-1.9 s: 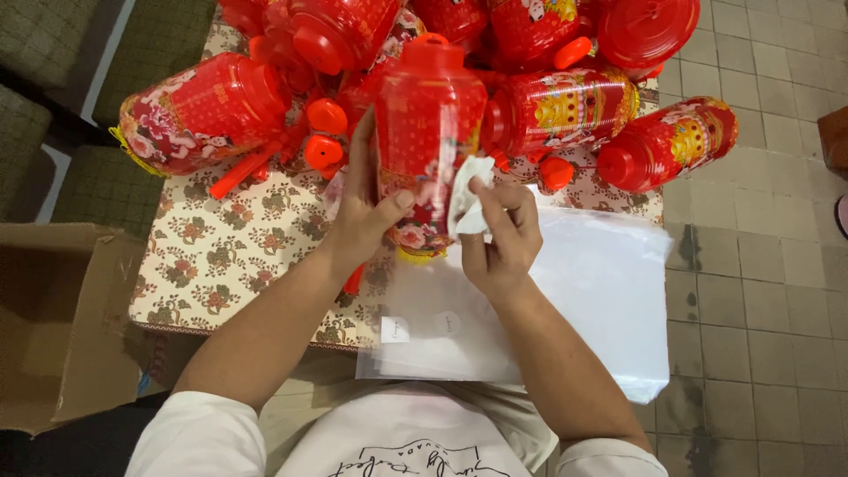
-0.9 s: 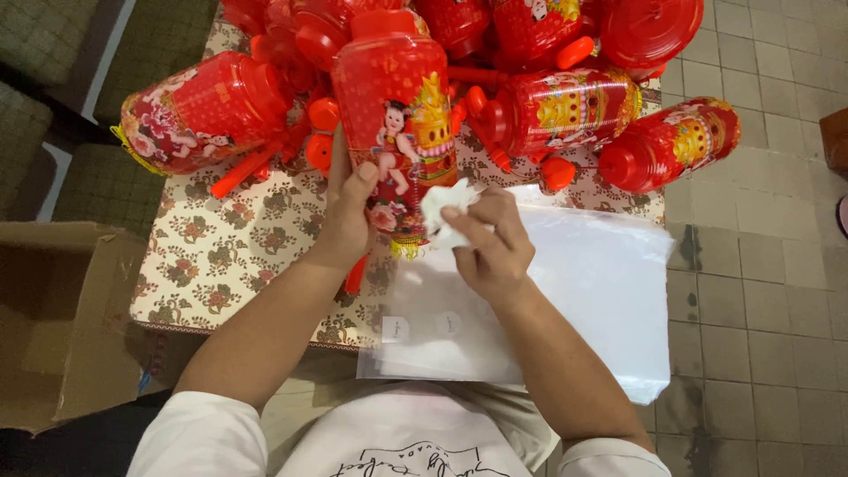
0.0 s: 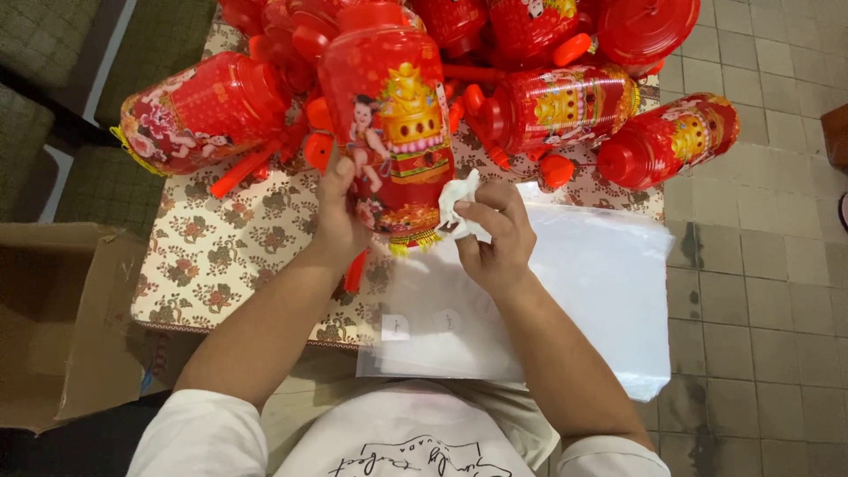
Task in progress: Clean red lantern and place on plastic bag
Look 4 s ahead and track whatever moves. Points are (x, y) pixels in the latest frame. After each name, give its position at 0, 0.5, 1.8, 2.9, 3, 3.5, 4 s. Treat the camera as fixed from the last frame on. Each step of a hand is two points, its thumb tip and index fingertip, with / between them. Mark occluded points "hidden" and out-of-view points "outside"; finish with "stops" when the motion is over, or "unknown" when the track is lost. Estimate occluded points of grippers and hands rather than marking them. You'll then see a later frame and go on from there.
red printed lantern with yellow fringe: (390, 126) (411, 133) (451, 170) (396, 125) (392, 123) (392, 121) (384, 122)
crumpled white tissue: (458, 207) (464, 194) (518, 170) (454, 209) (456, 205) (456, 196) (456, 187)
left hand: (355, 143)/(363, 108) (413, 145)/(381, 118) (448, 229)/(428, 130) (396, 170)/(356, 101) (393, 165)/(356, 97) (390, 147)/(363, 93) (371, 132)/(357, 93)
right hand: (461, 215)/(459, 206) (468, 210)/(463, 190) (516, 192)/(517, 156) (447, 224)/(447, 200) (448, 223)/(456, 191) (463, 211)/(452, 191) (452, 210)/(451, 185)

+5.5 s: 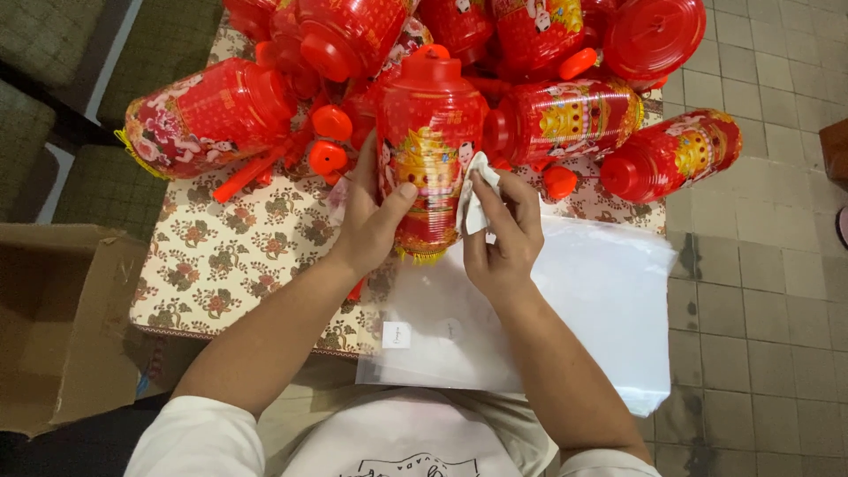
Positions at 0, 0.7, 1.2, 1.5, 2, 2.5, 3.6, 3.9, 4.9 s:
red printed lantern with yellow fringe: (428, 154) (443, 170) (420, 145) (418, 145) (399, 127) (403, 138) (438, 163) (406, 142) (449, 164)
crumpled white tissue: (474, 192) (501, 185) (456, 218) (452, 223) (447, 221) (471, 213) (495, 182) (452, 225) (514, 176)
left hand: (423, 190)/(396, 120) (408, 187)/(390, 120) (401, 178)/(382, 116) (399, 178)/(375, 116) (385, 176)/(349, 119) (385, 179)/(358, 117) (406, 191)/(405, 135) (387, 173)/(374, 119) (438, 225)/(414, 138)
right hand: (481, 203)/(477, 178) (504, 201)/(501, 181) (453, 221)/(450, 211) (449, 226)/(449, 217) (446, 227)/(451, 216) (466, 219)/(466, 204) (489, 209)/(489, 183) (446, 242)/(451, 227) (505, 201)/(509, 182)

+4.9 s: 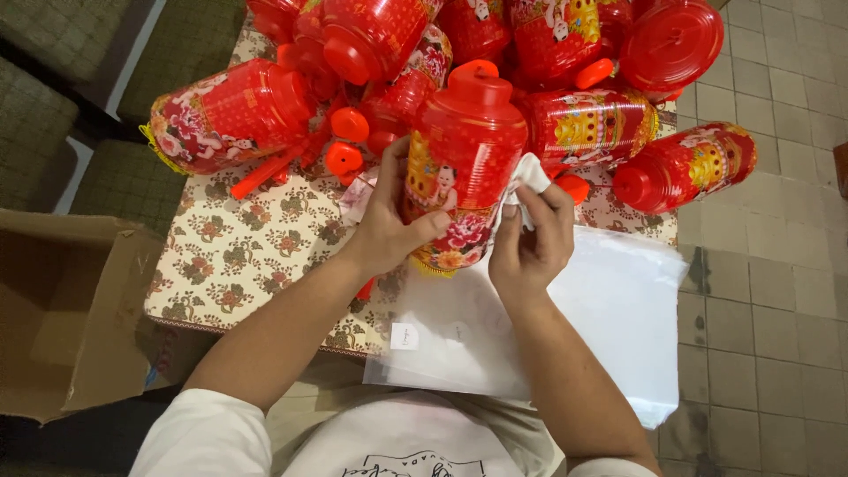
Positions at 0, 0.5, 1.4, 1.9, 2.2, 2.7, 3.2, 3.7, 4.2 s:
red printed lantern with yellow fringe: (462, 168) (459, 164) (442, 149) (451, 162) (451, 167) (451, 167) (453, 161) (430, 149) (463, 180)
crumpled white tissue: (526, 182) (519, 184) (500, 197) (509, 191) (508, 193) (509, 191) (510, 189) (477, 208) (528, 177)
left hand: (450, 227)/(428, 141) (442, 212)/(414, 129) (439, 207)/(398, 123) (450, 215)/(414, 126) (438, 209)/(411, 128) (449, 208)/(419, 130) (454, 219)/(419, 130) (435, 201)/(397, 123) (463, 232)/(431, 133)
right hand: (516, 206)/(521, 188) (509, 204)/(513, 185) (492, 212)/(494, 196) (503, 209)/(505, 194) (501, 208)/(502, 194) (502, 209)/(504, 195) (500, 205)/(504, 190) (470, 222)/(469, 214) (520, 199)/(521, 180)

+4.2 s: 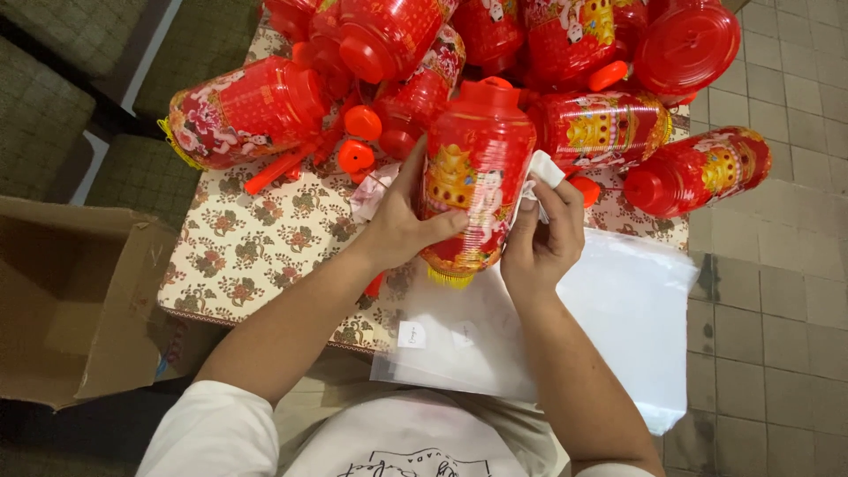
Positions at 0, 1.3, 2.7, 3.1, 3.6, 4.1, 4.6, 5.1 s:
red printed lantern with yellow fringe: (476, 179) (462, 161) (447, 149) (458, 162) (448, 157) (444, 155) (474, 187) (432, 152)
crumpled white tissue: (541, 178) (489, 208) (462, 224) (495, 202) (497, 197) (480, 211) (533, 194) (460, 238)
left hand: (474, 231)/(445, 131) (454, 203)/(425, 129) (437, 190)/(405, 119) (452, 199)/(428, 128) (437, 188)/(417, 125) (435, 182)/(412, 121) (454, 215)/(448, 146) (417, 178)/(406, 113)
right hand: (532, 199)/(533, 180) (484, 221)/(482, 227) (457, 232)/(464, 222) (493, 214)/(491, 198) (497, 211)/(487, 197) (486, 225)/(476, 209) (530, 210)/(533, 187) (469, 246)/(453, 253)

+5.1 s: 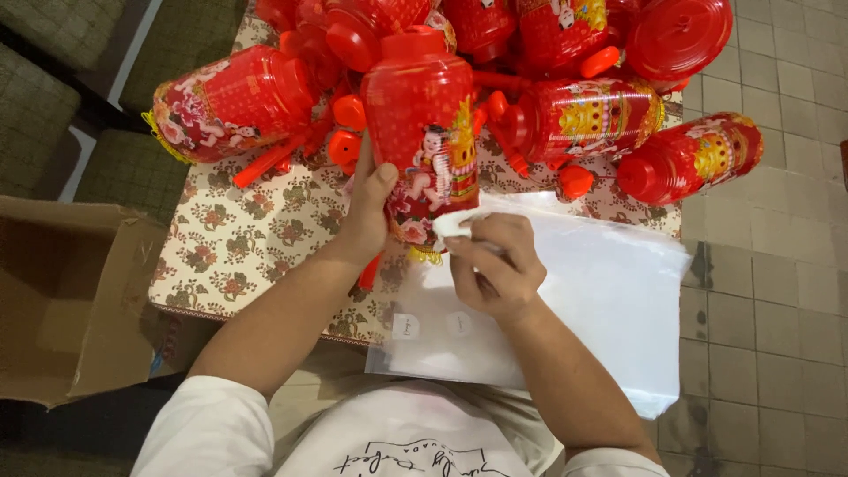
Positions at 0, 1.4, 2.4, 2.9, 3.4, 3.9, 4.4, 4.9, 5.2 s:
red printed lantern with yellow fringe: (424, 139) (474, 181) (422, 122) (418, 118) (416, 123) (404, 116) (415, 119) (462, 144) (468, 159)
crumpled white tissue: (454, 227) (525, 186) (473, 202) (464, 222) (491, 213) (480, 207) (482, 205) (508, 204) (533, 172)
left hand: (409, 166)/(397, 101) (448, 202)/(460, 155) (403, 164)/(380, 106) (372, 147)/(407, 116) (381, 148)/(410, 128) (370, 158)/(388, 133) (365, 137)/(395, 130) (440, 210)/(418, 132) (446, 211)/(431, 137)
right hand: (463, 235)/(448, 242) (521, 199)/(522, 192) (477, 208)/(473, 194) (465, 224)/(461, 225) (475, 214)/(485, 217) (473, 208)/(489, 197) (469, 217)/(486, 193) (498, 215)/(510, 192) (526, 189)/(530, 168)

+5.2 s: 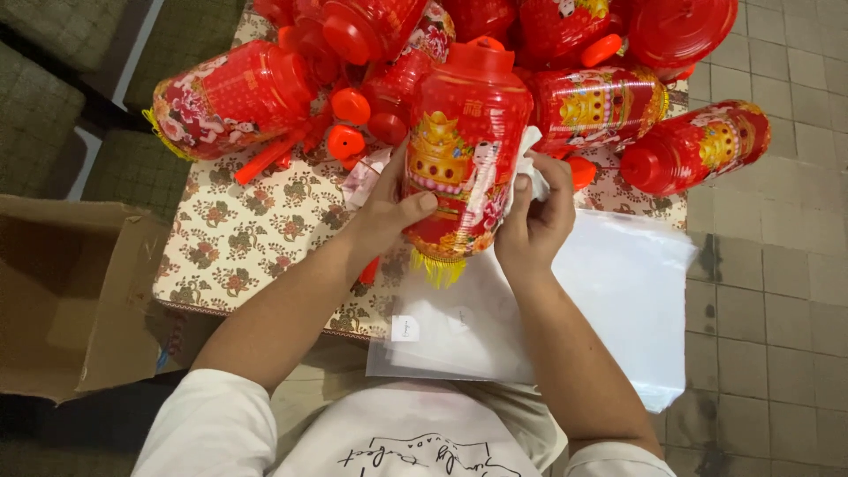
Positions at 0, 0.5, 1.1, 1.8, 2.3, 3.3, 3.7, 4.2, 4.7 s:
red printed lantern with yellow fringe: (465, 151) (448, 132) (412, 140) (417, 195) (379, 207) (279, 245) (274, 236) (280, 230) (283, 228)
crumpled white tissue: (529, 162) (489, 215) (500, 160) (493, 163) stops
clear plastic bag: (538, 299) (538, 299) (538, 299) (538, 299) (538, 299) (538, 299) (521, 277) (498, 261) (514, 266)
left hand: (443, 203)/(428, 130) (431, 185)/(418, 119) (356, 190)/(406, 116) (338, 224)/(418, 175) (346, 260)/(374, 167) (264, 298)/(281, 200) (248, 281)/(287, 190) (244, 273)/(292, 182) (266, 271)/(303, 176)
right hand: (525, 181)/(529, 159) (482, 226)/(484, 211) (513, 170)/(506, 159) (448, 205)/(462, 166) (420, 212)/(433, 183) (449, 251)/(439, 178) (444, 242)/(431, 148) (486, 153)/(484, 163) (504, 148)/(498, 160)

